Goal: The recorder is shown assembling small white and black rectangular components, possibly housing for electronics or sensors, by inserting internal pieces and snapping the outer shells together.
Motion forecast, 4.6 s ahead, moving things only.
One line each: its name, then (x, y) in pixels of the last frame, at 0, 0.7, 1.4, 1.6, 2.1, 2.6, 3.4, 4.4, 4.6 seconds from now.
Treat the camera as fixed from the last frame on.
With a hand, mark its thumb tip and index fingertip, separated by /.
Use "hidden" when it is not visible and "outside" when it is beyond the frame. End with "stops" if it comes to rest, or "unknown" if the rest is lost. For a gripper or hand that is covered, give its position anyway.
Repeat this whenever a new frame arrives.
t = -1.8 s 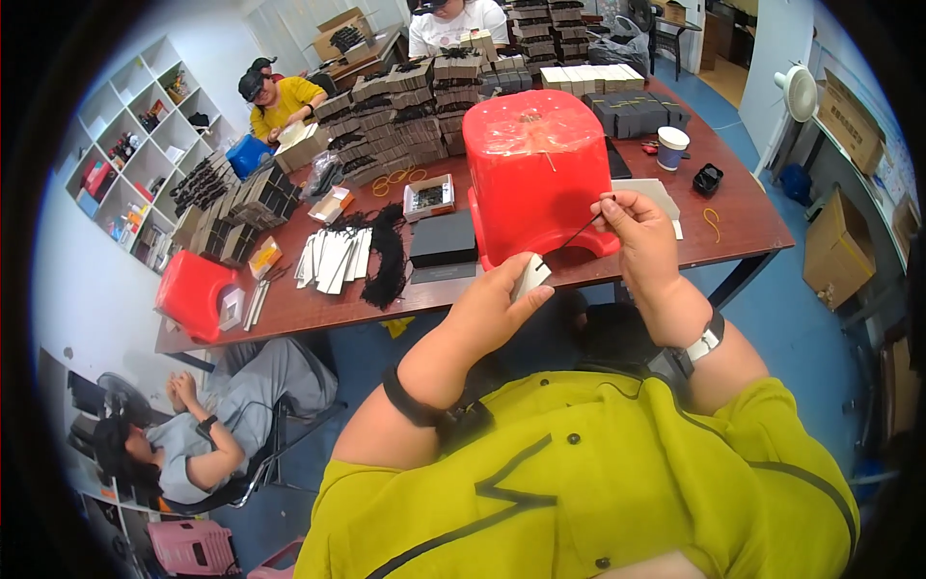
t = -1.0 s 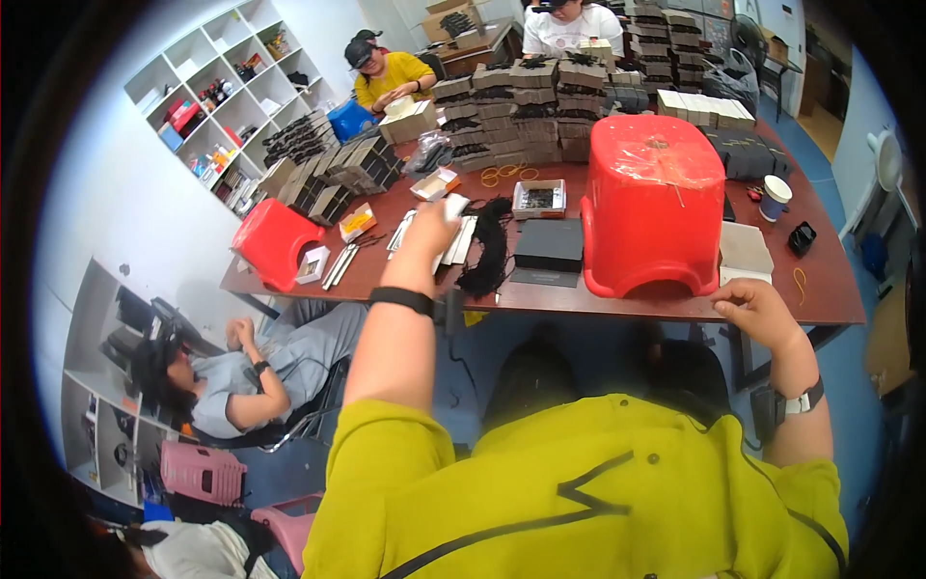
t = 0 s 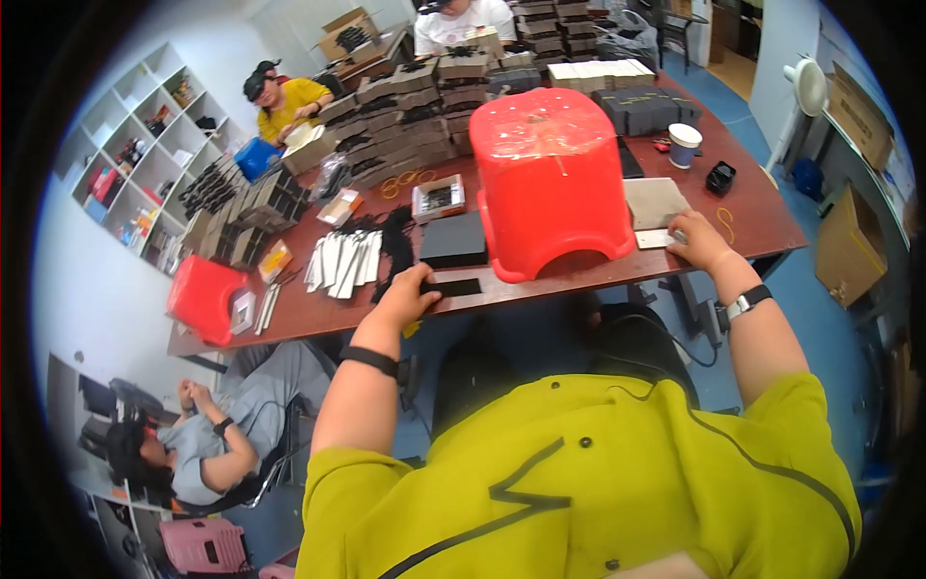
black rectangular card: (450, 288) (551, 275) (560, 280) hidden hidden hidden (555, 199) stops
pale grey tag card: (658, 239) (562, 278) (561, 279) (583, 202) (583, 190) (576, 176) (544, 201) stops
left hand: (433, 294)/(428, 282) (508, 290)/(519, 253) (543, 302)/(541, 246) (508, 288)/(497, 243) (509, 295)/(507, 265) (520, 302)/(522, 277) (548, 209)/(481, 182) (393, 273)/(388, 274) (398, 280)/(393, 278)
right hand: (672, 248)/(671, 231) (591, 288)/(585, 256) (586, 290)/(580, 256) (598, 224)/(605, 192) (594, 211)/(605, 182) (582, 196)/(597, 174) (581, 180)/(616, 149) (627, 164)/(637, 154) (632, 167)/(641, 151)

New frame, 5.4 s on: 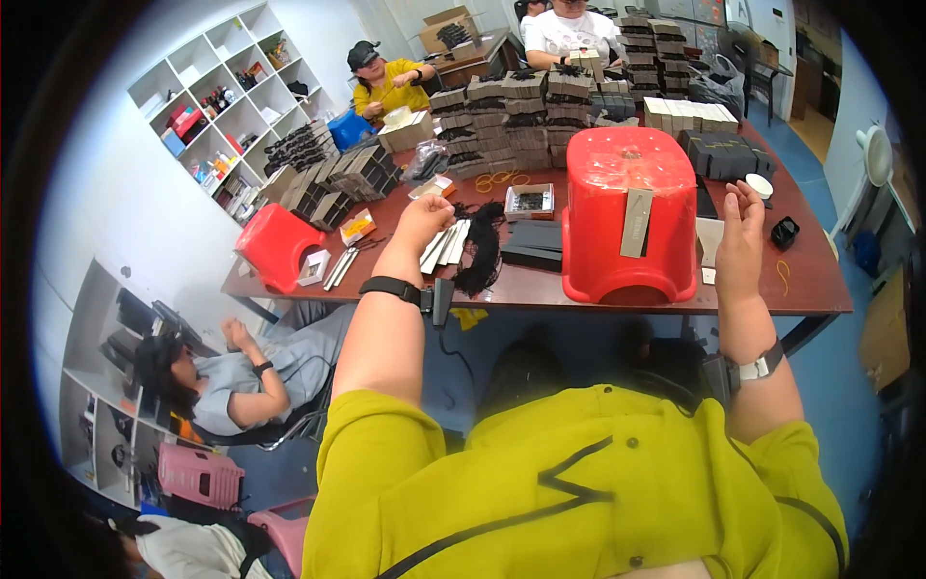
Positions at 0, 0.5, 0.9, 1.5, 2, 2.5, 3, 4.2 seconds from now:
black string loop: (451, 219) (522, 220) (599, 266) (658, 282) (680, 275) (672, 276) (610, 255) (623, 298)
small black fastener: hidden hidden hidden hidden hidden (519, 189) (601, 253) (618, 293)
left hand: (451, 214)/(450, 211) (519, 207)/(520, 202) (582, 249)/(584, 255) (518, 198)/(512, 203) (524, 216)/(517, 212) (518, 191)/(521, 194) (591, 248)/(597, 250) (615, 289)/(613, 296)
right hand: (732, 196)/(734, 183) (703, 224)/(706, 204) (621, 281)/(617, 261) (663, 288)/(659, 279) (686, 277)/(683, 271) (678, 278)/(675, 273) (617, 262)/(614, 252) (629, 301)/(628, 301)

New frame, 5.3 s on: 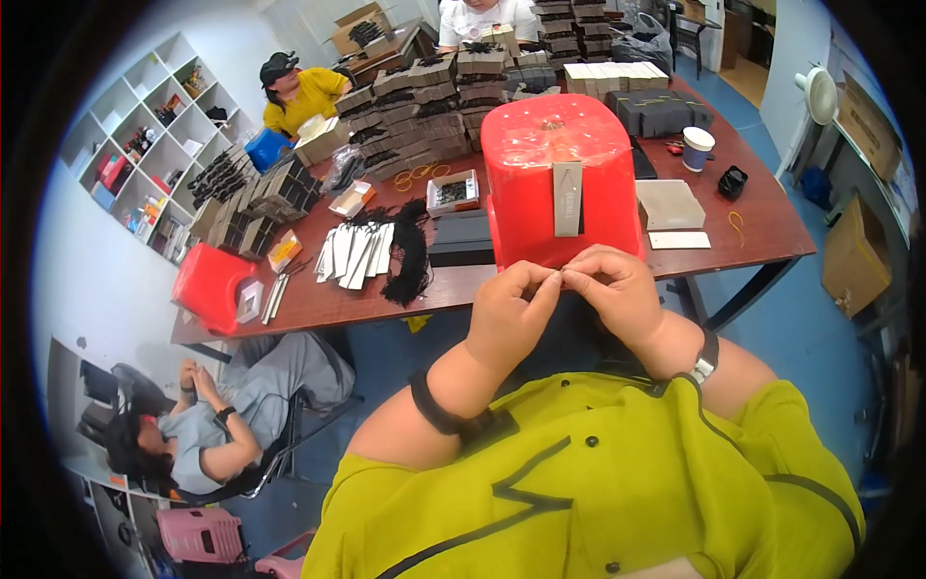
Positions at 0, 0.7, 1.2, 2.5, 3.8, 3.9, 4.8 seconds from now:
black string loop: (561, 275) (566, 281) (576, 277) (563, 298) (568, 299) (568, 299) (557, 300)
small black fastener: (560, 272) (565, 278) (571, 285) (561, 282) (554, 279) (551, 278) (555, 297)
left hand: (557, 278)/(553, 281) (558, 282)/(559, 285) (560, 282)/(562, 289) (552, 292)/(558, 277) (543, 281)/(548, 279) (539, 281)/(543, 279) (548, 307)/(551, 297)
right hand: (572, 276)/(570, 277) (573, 285)/(558, 272) (593, 255)/(578, 256) (569, 286)/(567, 294) (571, 280)/(558, 284) (571, 280)/(559, 281) (562, 301)/(561, 302)

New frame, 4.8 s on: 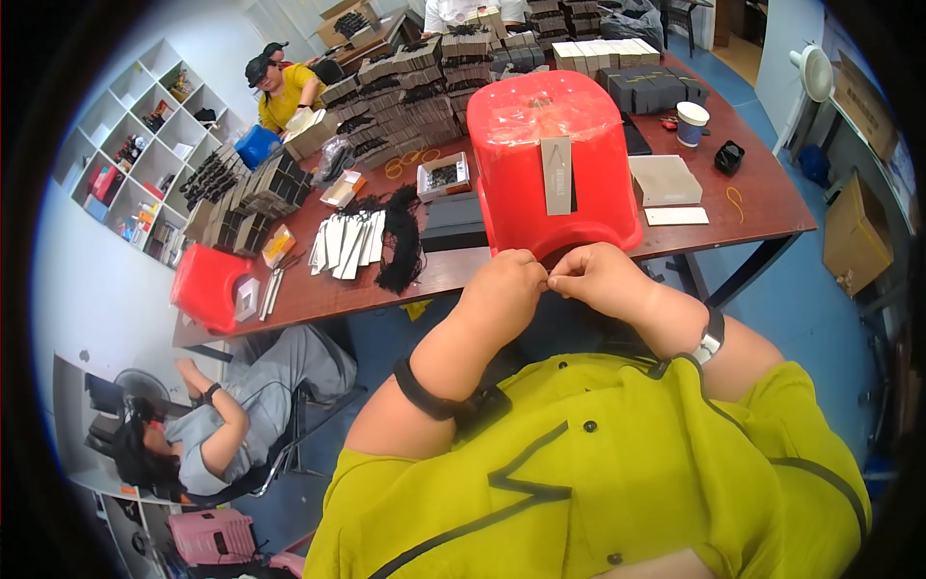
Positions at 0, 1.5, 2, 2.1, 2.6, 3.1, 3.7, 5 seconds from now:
black string loop: (550, 281) (553, 260) (556, 270) (555, 278) (554, 267) (556, 261) (539, 256) (521, 175)
small black fastener: (548, 278) (548, 253) (553, 268) (552, 278) (551, 265) (555, 260) (549, 257) hidden
left hand: (541, 288)/(544, 278) (549, 264)/(545, 261) (548, 276)/(544, 264) (547, 278)/(546, 268) (549, 270)/(545, 263) (546, 272)/(535, 260) (523, 259)/(518, 253) (458, 175)/(459, 179)
right hand: (555, 282)/(554, 283) (562, 252)/(546, 255) (568, 270)/(567, 267) (569, 279)/(568, 273) (566, 278)/(564, 267) (564, 257)/(562, 258) (559, 256)/(556, 258) (566, 156)/(562, 161)

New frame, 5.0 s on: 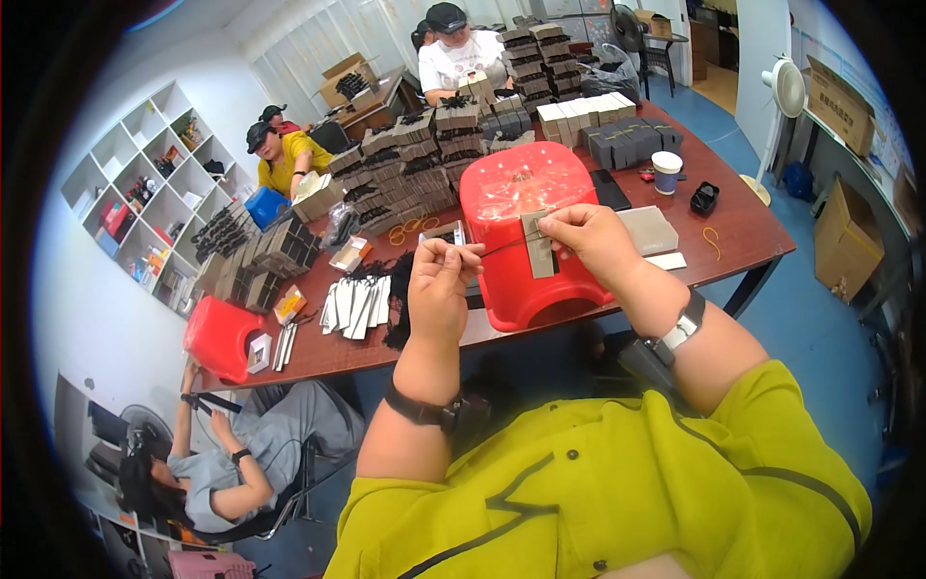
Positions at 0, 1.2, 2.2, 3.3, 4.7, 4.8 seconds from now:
black rectangular card: (551, 246) (555, 252) (537, 300) hidden hidden hidden
pale grey tag card: (538, 245) (552, 248) (532, 298) (529, 367) (532, 322) (533, 319)
black string loop: (506, 245) (516, 274) (540, 272) (551, 326) (565, 293) (567, 292)
left hand: (453, 248)/(453, 251) (497, 312)/(491, 309) (523, 295)/(531, 287) (554, 330)/(535, 286) (544, 332)/(534, 311) (540, 329)/(531, 310)
right hand: (544, 225)/(542, 229) (554, 247)/(556, 238) (559, 236)/(553, 246) (556, 323)/(544, 321) (600, 262)/(591, 256) (606, 258)/(598, 251)

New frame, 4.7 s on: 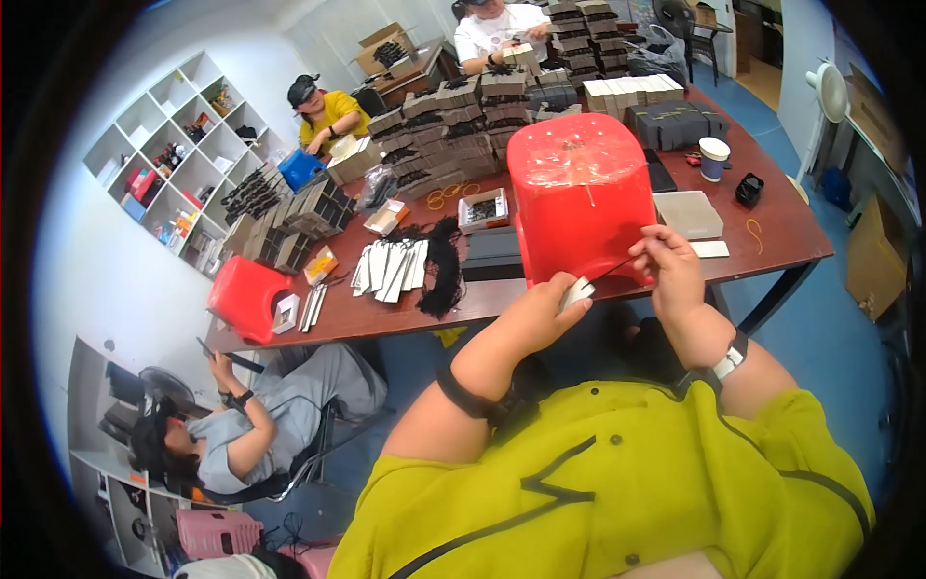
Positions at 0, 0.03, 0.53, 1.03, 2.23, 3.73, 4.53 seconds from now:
pale grey tag card: (574, 295) (576, 293) (442, 239) hidden hidden hidden hidden
black rectangular card: hidden hidden hidden hidden (495, 278) (486, 234) (602, 273)
pale grey tag card: hidden hidden (699, 251) (690, 250) (702, 250) (658, 256) (601, 271)
left hand: (586, 307)/(577, 285) (583, 304)/(573, 283) (445, 252)/(435, 239) (481, 277)/(469, 257) (471, 286)/(466, 277) (433, 243)/(422, 230) (573, 275)/(575, 246)
right hand: (648, 241)/(640, 233) (655, 237)/(647, 229) (620, 269)/(610, 270) (699, 259)/(700, 242) (708, 262)/(715, 246) (663, 273)/(674, 238) (608, 290)/(620, 257)

